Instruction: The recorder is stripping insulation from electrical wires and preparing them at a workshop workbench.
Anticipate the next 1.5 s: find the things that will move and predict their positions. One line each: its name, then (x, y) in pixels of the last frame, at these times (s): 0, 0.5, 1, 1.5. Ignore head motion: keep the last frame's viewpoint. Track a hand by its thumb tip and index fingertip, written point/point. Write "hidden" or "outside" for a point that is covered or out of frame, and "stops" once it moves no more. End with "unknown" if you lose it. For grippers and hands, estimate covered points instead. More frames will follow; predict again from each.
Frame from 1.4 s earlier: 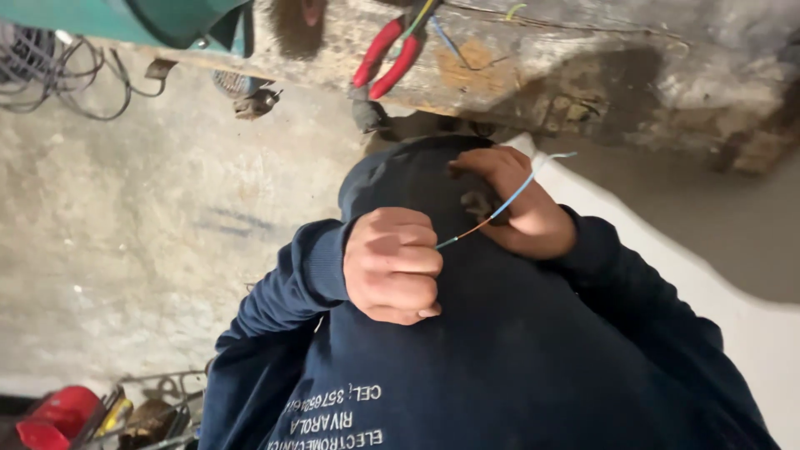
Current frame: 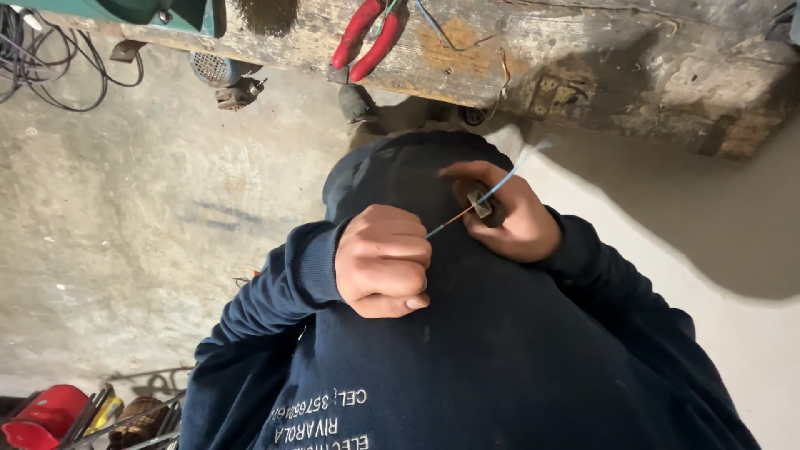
blue insulated copper wire: (450, 222) (433, 255) (303, 205) (392, 195)
dark metal cutting pliers: (481, 205) (484, 224) (542, 145) (542, 102)
left hand: (429, 305)/(393, 284) (391, 318)/(356, 301) (268, 284)/(265, 278) (329, 238)/(323, 250)
right hand: (469, 221)/(451, 169) (466, 228)/(473, 207) (531, 170)/(531, 141) (527, 117)/(541, 101)

